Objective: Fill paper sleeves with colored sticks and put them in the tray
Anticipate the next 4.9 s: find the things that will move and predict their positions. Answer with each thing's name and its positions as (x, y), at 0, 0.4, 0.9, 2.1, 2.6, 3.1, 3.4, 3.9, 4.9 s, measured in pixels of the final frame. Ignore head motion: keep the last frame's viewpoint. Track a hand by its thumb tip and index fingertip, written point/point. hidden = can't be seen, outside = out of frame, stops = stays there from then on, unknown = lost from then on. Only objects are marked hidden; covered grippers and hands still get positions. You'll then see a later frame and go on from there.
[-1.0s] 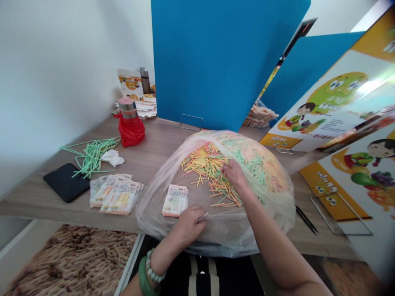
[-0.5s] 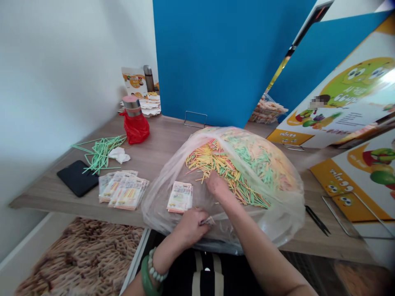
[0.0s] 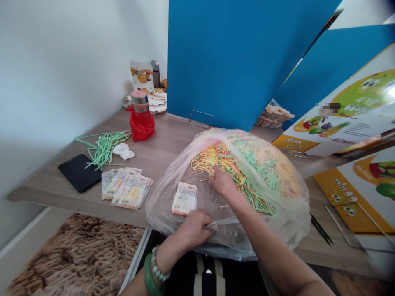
printed clear sleeve: (212, 226) (212, 227) (213, 227) (217, 207) (208, 205) (209, 199) (208, 199) (207, 199) (212, 200)
bunch of colored sticks: hidden hidden (225, 166) (217, 196) (212, 201) (222, 196) (220, 204) (238, 192) (212, 194)
left hand: (210, 233)/(207, 235) (210, 233)/(207, 236) (211, 233)/(208, 236) (219, 208)/(218, 210) (211, 197)/(209, 193) (211, 194)/(210, 196) (209, 198)/(203, 204) (208, 200)/(200, 206) (218, 199)/(210, 207)
right hand: (211, 176)/(215, 170) (218, 177)/(217, 175) (225, 170)/(223, 170) (212, 199)/(211, 194) (214, 199)/(208, 198) (217, 199)/(211, 194) (214, 201)/(212, 200) (236, 181)/(236, 185) (213, 187)/(213, 193)

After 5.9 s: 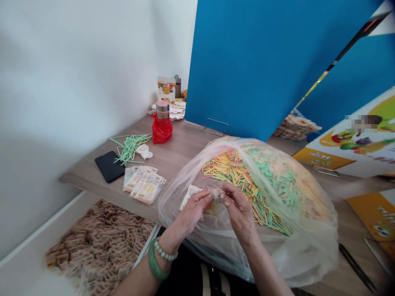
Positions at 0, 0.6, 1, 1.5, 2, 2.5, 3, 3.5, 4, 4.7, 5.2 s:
printed clear sleeve: (214, 201) (196, 205) (144, 175) (145, 184) stops
printed clear sleeve: (190, 197) (190, 197) (190, 197) (203, 195) (198, 199) (207, 209) (213, 210) (219, 211) (219, 213) (210, 206) (224, 213)
bunch of colored sticks: hidden hidden hidden hidden hidden hidden hidden hidden hidden (237, 157) (227, 201)
right hand: (222, 196)/(219, 189) (197, 207)/(198, 214) (201, 202)/(204, 194) (205, 200)/(206, 188) (210, 198)/(204, 201) (211, 193)/(208, 194) (220, 176)/(219, 171) (220, 170)/(218, 168) (227, 163)/(226, 161) (239, 157)/(236, 160) (218, 199)/(215, 198)

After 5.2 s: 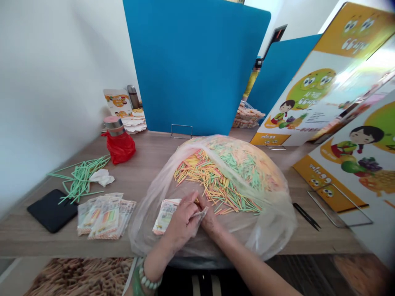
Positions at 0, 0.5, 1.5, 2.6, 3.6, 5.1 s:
printed clear sleeve: (199, 217) (184, 207) (193, 214) (195, 210) (199, 212) (202, 211)
bunch of colored sticks: (201, 203) (197, 202) (214, 198) (213, 196) (207, 196) (203, 196)
left hand: (199, 216)/(199, 221) (190, 204)/(188, 200) (196, 207)/(193, 212) (200, 208)/(193, 215) (205, 214)/(195, 217) (212, 202)/(210, 195)
right hand: (192, 205)/(189, 204) (195, 204)/(191, 203) (211, 193)/(211, 195) (214, 182)/(213, 185) (208, 185)/(208, 189) (208, 188)/(202, 186)

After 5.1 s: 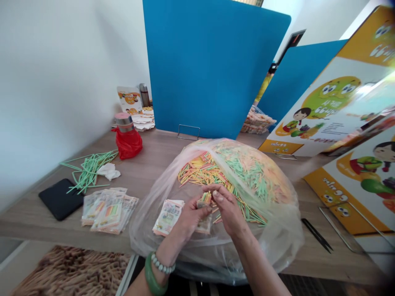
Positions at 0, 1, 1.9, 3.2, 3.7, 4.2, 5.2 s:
printed clear sleeve: (204, 215) (192, 208) (200, 207) (122, 220) (120, 226) (113, 204) (109, 207)
bunch of colored sticks: (206, 200) (191, 198) (199, 205) hidden hidden hidden hidden
left hand: (216, 208)/(213, 200) (201, 206)/(197, 193) (201, 207)/(205, 207) (109, 216)/(123, 211) (118, 220)/(122, 221) (111, 202)/(110, 194) (178, 209)/(180, 206)
right hand: (212, 193)/(207, 190) (199, 211)/(197, 209) (206, 210)/(208, 210) (192, 210)/(193, 207) (133, 237)/(134, 241) (177, 211)/(180, 217) (185, 190)/(181, 188)

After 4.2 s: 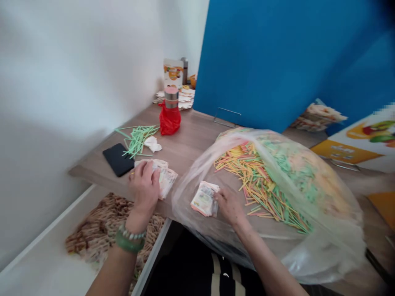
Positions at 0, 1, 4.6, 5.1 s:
printed clear sleeve: (207, 197) (218, 196) (252, 211) (242, 217)
left hand: (159, 171)/(157, 164) (220, 192)/(221, 190) (257, 216)/(255, 202) (232, 219)/(233, 215)
right hand: (215, 194)/(215, 200) (224, 176)/(220, 173) (239, 205)/(234, 205) (252, 209)/(246, 207)

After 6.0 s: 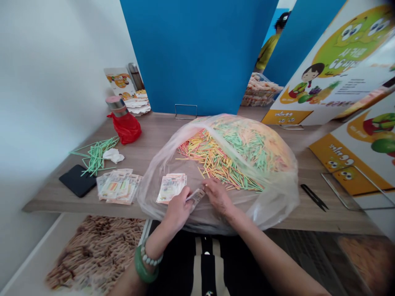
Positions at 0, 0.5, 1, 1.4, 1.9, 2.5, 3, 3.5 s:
printed clear sleeve: (196, 197) (198, 190) (191, 195) (196, 197) (196, 198) (195, 199) (191, 190) (172, 193)
bunch of colored sticks: (206, 187) (208, 181) (214, 183) (207, 173) (201, 182) (195, 195) (191, 191) hidden
left hand: (191, 201)/(194, 197) (198, 187)/(199, 194) (194, 191)/(191, 197) (197, 196)/(188, 203) (199, 196)/(194, 201) (197, 187)/(202, 191) (188, 183)/(195, 183) (169, 189)/(178, 184)
right hand: (206, 186)/(201, 187) (206, 186)/(205, 190) (210, 177)/(210, 180) (205, 166)/(206, 168) (204, 176)/(203, 180) (192, 181)/(192, 184) (197, 189)/(192, 186) (179, 194)/(177, 195)

